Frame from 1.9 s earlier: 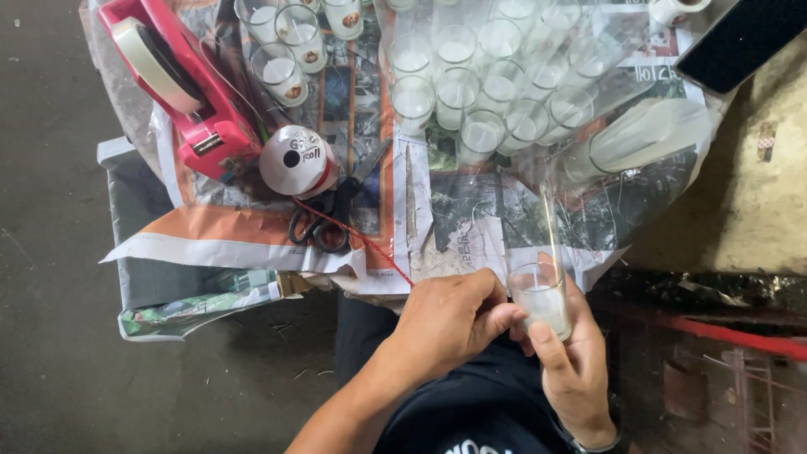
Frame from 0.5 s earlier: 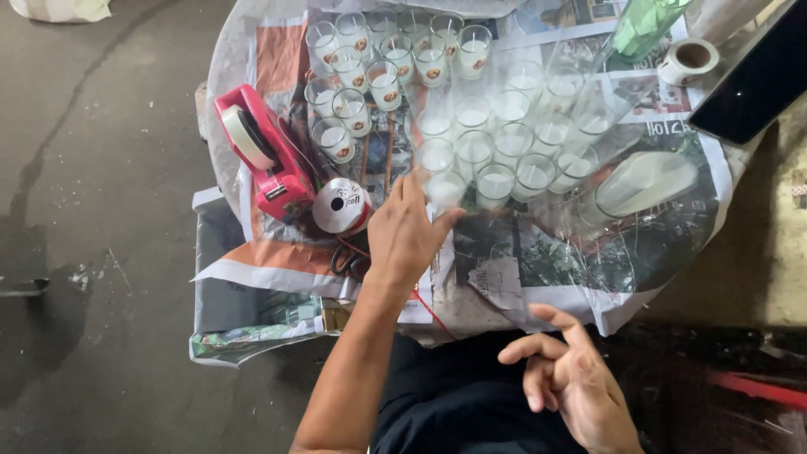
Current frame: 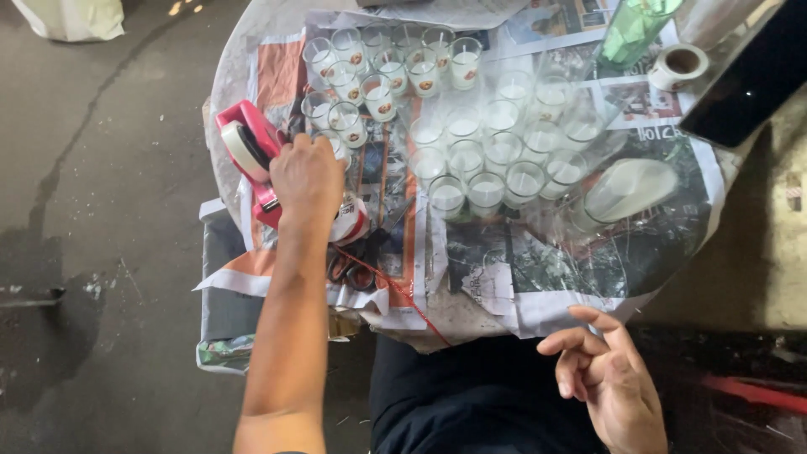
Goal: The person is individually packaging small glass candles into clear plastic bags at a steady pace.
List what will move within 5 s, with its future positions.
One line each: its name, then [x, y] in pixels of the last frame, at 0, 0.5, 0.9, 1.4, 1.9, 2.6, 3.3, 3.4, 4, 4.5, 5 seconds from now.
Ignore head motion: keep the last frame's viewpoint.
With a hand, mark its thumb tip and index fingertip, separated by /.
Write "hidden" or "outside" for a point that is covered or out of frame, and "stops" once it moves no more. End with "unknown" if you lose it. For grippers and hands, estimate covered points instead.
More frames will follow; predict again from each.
glass candle with sticker: [335, 154] [443, 252] [451, 267] [451, 267] [451, 267] [451, 267] [451, 267] [451, 267] [501, 318] [501, 343] [498, 352]
clear plastic bag: hidden hidden hidden hidden [659, 176] [524, 190] [504, 281] [484, 276] [442, 332] [452, 349] [453, 343]
left hand: [345, 161]/[323, 156] [424, 267]/[420, 272] [644, 220]/[639, 179] [641, 182]/[628, 183] [642, 174]/[634, 178] [517, 117]/[515, 129] [482, 286]/[476, 286] [443, 274]/[440, 275] [438, 296]/[432, 298] [450, 293]/[451, 293] [450, 294]/[448, 295]
right hand: [619, 357]/[573, 315] [693, 308]/[689, 270] [659, 221]/[696, 160] [627, 191]/[658, 158] [641, 178]/[643, 173] [654, 194]/[664, 166] [541, 269]/[533, 268] [541, 253]/[527, 258] [521, 309]/[491, 297] [509, 367]/[500, 305] [508, 380]/[498, 312]

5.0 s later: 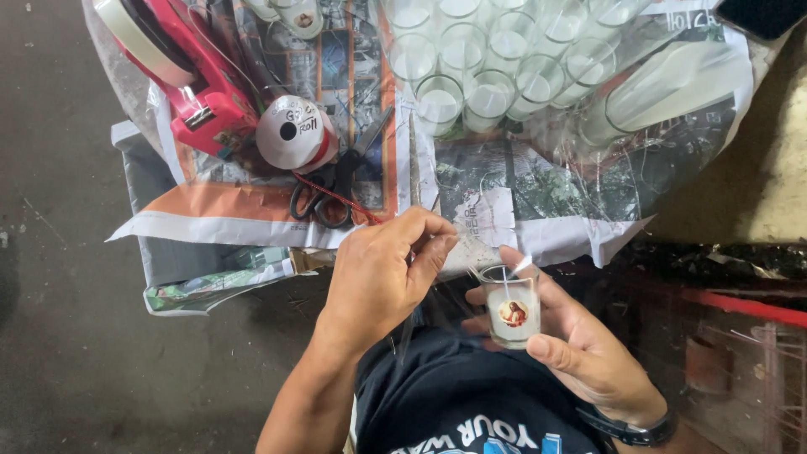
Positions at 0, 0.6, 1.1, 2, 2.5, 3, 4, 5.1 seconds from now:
glass candle with sticker: [512, 306] [501, 329] [495, 331] [512, 365] [501, 352] [497, 350] [586, 320] [575, 308]
clear plastic bag: [454, 296] [446, 308] [438, 301] [516, 349] [497, 359] [493, 359] [572, 270] [539, 263]
left hand: [450, 239]/[446, 239] [174, 153]/[177, 168] [179, 120]/[193, 132] [529, 358]/[506, 360] [521, 364]/[521, 308] [512, 384]/[494, 319] [464, 286]/[482, 279] [421, 213]/[425, 217]
right hand: [528, 341]/[503, 254] [524, 364]/[493, 277] [518, 362]/[488, 279] [524, 380]/[476, 300] [508, 381]/[475, 338] [503, 379]/[495, 282] [608, 359]/[561, 277] [614, 324]/[553, 265]

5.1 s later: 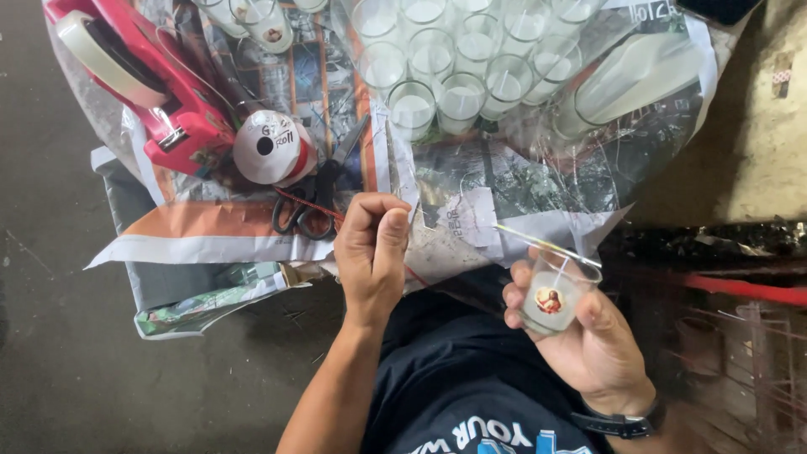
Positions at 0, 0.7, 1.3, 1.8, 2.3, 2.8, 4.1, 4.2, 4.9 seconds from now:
glass candle with sticker: [555, 294] [541, 309] [534, 301] [521, 291] [518, 294] [530, 306] [527, 284] [521, 284] [564, 271]
clear plastic bag: [517, 252] [520, 255] [520, 249] [522, 250] [518, 255] [520, 259] [521, 230] [514, 230] [560, 210]
left hand: [398, 211]/[404, 215] [444, 210]/[445, 179] [461, 217]/[441, 178] [480, 224]/[470, 188] [492, 251]/[481, 210] [499, 295]/[499, 267] [497, 292]/[479, 296] [499, 292]/[478, 299] [191, 202]/[197, 215]
right hand: [592, 306]/[532, 254] [587, 310]/[518, 264] [583, 302]/[509, 263] [566, 271]/[507, 261] [546, 284]/[496, 262] [527, 319]/[504, 286] [543, 293]/[508, 253] [543, 284]/[505, 250] [571, 285]/[552, 237]

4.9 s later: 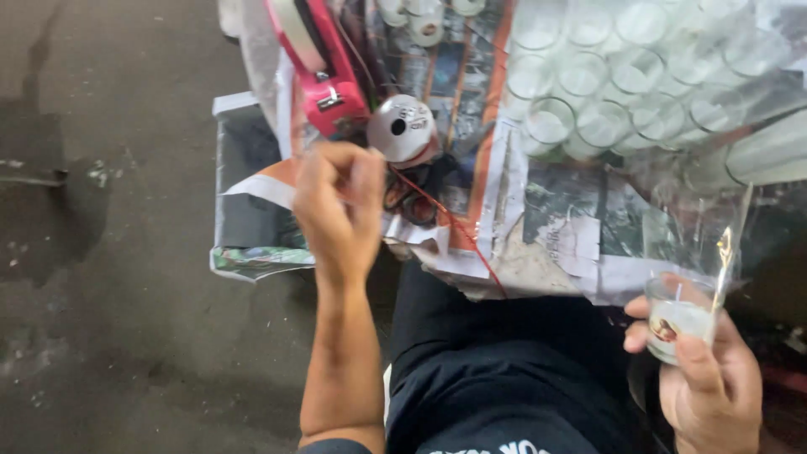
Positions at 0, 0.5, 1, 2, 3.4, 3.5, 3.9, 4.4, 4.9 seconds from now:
glass candle with sticker: [678, 322] [664, 319] [667, 316] [671, 320] [491, 123] stops
glass candle with sticker: [425, 21] [425, 21] [425, 21] [425, 21] [425, 21] [425, 21] [425, 21] [429, 20] [541, 210]
clear plastic bag: [691, 259] [676, 256] [678, 261] [677, 254] [491, 100] [493, 99] [492, 95] [484, 97] [484, 97]
left hand: [370, 155]/[364, 169] [319, 94]/[318, 107] [326, 130]/[329, 137] [650, 326]/[618, 315] [513, 148]/[488, 103] [511, 150]/[487, 104] [509, 157]/[469, 77] [425, 13]/[417, 20] [551, 232]/[546, 233]
right hand: [687, 338]/[670, 284] [673, 335]/[656, 283] [692, 330]/[652, 311] [680, 338]/[670, 279] [667, 336]/[622, 284] [672, 335]/[629, 285] [669, 333]/[633, 283] [707, 350]/[680, 295] outside

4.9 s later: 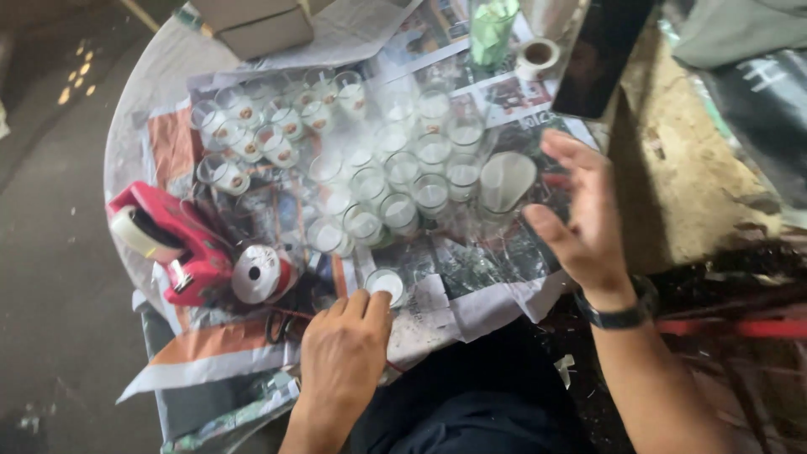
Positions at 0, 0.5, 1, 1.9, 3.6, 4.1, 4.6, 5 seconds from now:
glass candle with sticker: [386, 289] [384, 283] [384, 283] [384, 283] hidden [488, 249] [482, 279] [470, 305]
clear plastic bag: hidden hidden [518, 167] [499, 283] hidden [467, 228] [422, 305] [404, 330]
left hand: [384, 307]/[380, 311] [514, 172]/[496, 164] [513, 153]/[504, 163] [501, 296]/[485, 282] unknown
right hand: [530, 209]/[553, 144] [511, 166]/[510, 147] [513, 159]/[507, 156] [535, 276]/[509, 275] [418, 259]/[402, 241] [508, 234]/[462, 239] [492, 260]/[454, 256] [500, 292]/[460, 271]

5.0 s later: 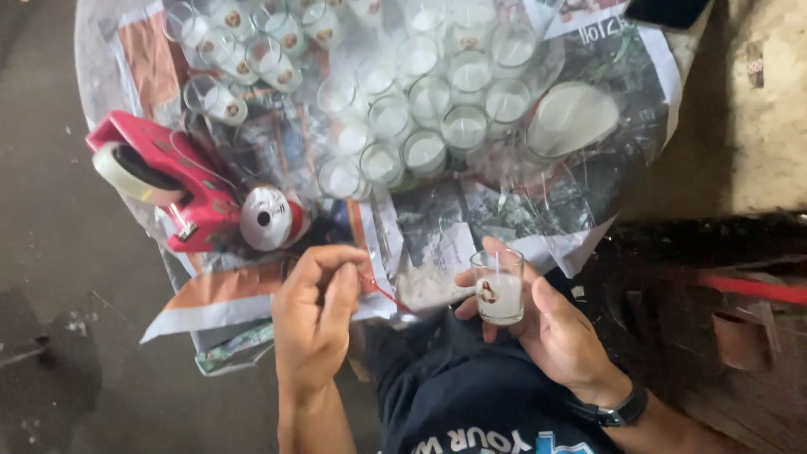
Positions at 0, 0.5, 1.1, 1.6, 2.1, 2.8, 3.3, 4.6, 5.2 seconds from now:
glass candle with sticker: [498, 286] [490, 324] [444, 370] [445, 374] [447, 378] [478, 374] [451, 384] [493, 344] [499, 332]
clear plastic bag: [422, 315] [416, 341] [375, 382] [383, 369] [389, 374] [433, 348] [414, 385] [479, 331] [461, 314]
left hand: [347, 267]/[364, 261] [352, 290]/[366, 285] [312, 341]/[324, 332] [318, 344]/[327, 334] [318, 334]/[320, 320] [148, 230]/[168, 241] [174, 279]/[179, 284] [486, 337]/[483, 332] [416, 303]/[422, 273]
right hand: [537, 278]/[486, 240] [511, 347]/[487, 272] [472, 390]/[451, 312] [477, 393]/[452, 314] [480, 391]/[456, 322] [507, 377]/[476, 316] [477, 393]/[449, 320] [498, 362]/[447, 308] [507, 358]/[472, 283]

